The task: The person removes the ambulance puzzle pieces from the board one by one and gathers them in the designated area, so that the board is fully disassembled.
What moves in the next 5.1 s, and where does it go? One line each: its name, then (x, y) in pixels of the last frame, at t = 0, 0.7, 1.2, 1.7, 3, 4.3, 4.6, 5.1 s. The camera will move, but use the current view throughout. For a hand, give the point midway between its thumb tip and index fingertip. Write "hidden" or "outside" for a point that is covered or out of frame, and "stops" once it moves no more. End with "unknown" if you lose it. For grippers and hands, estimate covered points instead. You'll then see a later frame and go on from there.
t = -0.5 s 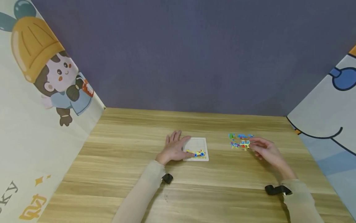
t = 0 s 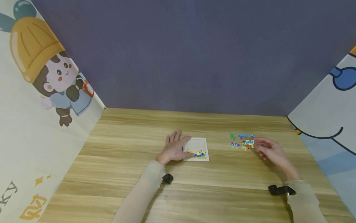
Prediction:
jigsaw piece with ambulance rear windows: (249, 143) (253, 144) (255, 144) (253, 147) hidden (257, 138) stops
right hand: (256, 143) (258, 145) (261, 145) (260, 145) (250, 140) (214, 143) (209, 146) (198, 148)

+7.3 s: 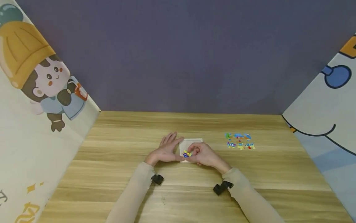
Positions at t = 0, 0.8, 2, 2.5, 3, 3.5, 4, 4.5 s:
yellow jigsaw piece with dark blue stripe: (187, 154) (187, 155) (189, 152) (189, 153) (188, 152) (187, 153) (189, 152) (197, 150)
right hand: (188, 158) (188, 159) (191, 157) (190, 157) (191, 156) (189, 157) (191, 156) (199, 155)

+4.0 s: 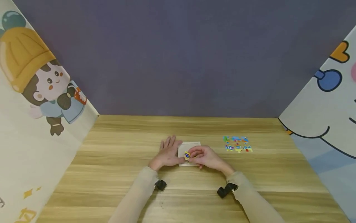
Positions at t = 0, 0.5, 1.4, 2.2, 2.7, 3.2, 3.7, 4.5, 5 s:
yellow jigsaw piece with dark blue stripe: (187, 155) (195, 153) (205, 155) (207, 156) (212, 156) (216, 156) (223, 157) (231, 157) (231, 157)
right hand: (190, 159) (198, 157) (208, 159) (211, 160) (216, 160) (220, 160) (228, 160) (235, 161) (235, 160)

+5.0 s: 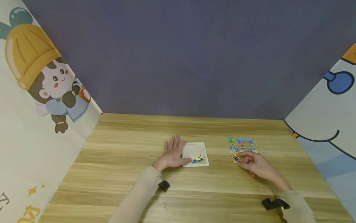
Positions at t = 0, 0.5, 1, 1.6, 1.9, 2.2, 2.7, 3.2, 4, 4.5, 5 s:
right hand: (240, 162) (240, 161) (240, 160) (235, 160) (228, 160) (219, 161) (207, 162) (198, 160) (194, 163) stops

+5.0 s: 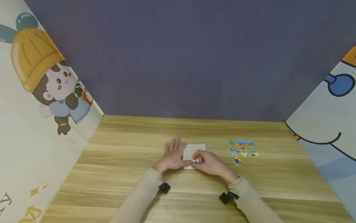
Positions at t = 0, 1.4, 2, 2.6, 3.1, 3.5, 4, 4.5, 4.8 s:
yellow jigsaw piece with blue wheel: (195, 162) (195, 161) (195, 160) (195, 161) (197, 161) (204, 158) stops
right hand: (194, 164) (195, 164) (196, 164) (197, 164) (199, 160) (207, 156) (209, 159) stops

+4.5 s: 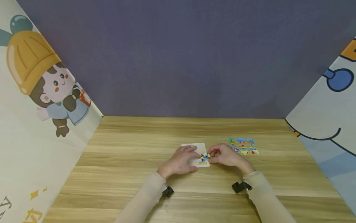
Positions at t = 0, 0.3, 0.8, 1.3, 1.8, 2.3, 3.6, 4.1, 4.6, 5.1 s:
yellow jigsaw piece with blue wheel: (206, 156) (206, 156) (205, 157) (205, 157) (206, 155) (207, 156) (218, 157) (221, 156) (230, 156) (237, 157)
right hand: (209, 159) (209, 158) (209, 159) (209, 160) (209, 158) (210, 158) (223, 159) (226, 158) (235, 159) (242, 160)

